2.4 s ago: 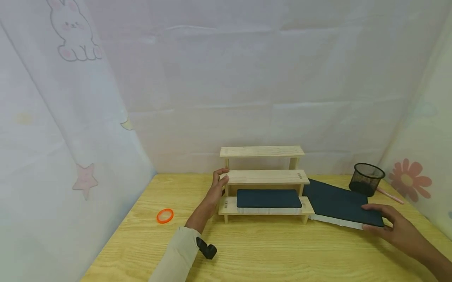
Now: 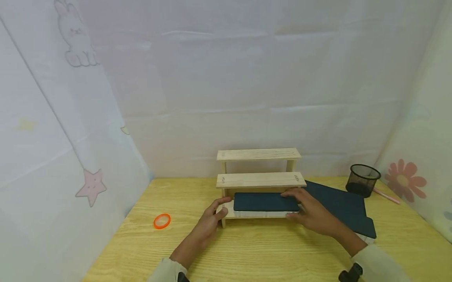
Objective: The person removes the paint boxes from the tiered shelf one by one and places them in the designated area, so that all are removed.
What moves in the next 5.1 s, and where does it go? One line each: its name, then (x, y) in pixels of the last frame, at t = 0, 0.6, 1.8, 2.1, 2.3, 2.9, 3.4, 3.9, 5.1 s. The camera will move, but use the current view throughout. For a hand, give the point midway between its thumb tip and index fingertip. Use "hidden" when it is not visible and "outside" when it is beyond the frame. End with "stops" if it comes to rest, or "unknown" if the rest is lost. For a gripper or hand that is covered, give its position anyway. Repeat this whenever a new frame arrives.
dark blue lidded paint box: (266, 204) (267, 203) (306, 183) (316, 185) (324, 186) (347, 201) (353, 217) (355, 222) (348, 237)
right hand: (278, 204) (281, 203) (326, 187) (337, 189) (345, 191) (369, 206) (373, 220) (374, 224) (363, 243)

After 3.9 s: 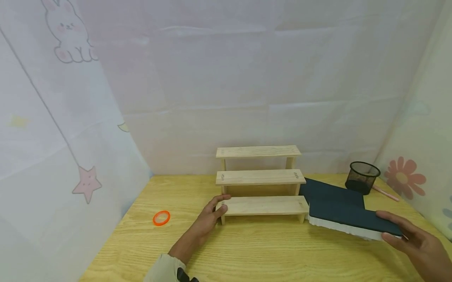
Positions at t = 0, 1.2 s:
dark blue lidded paint box: (354, 219) (347, 234)
right hand: (373, 221) (362, 240)

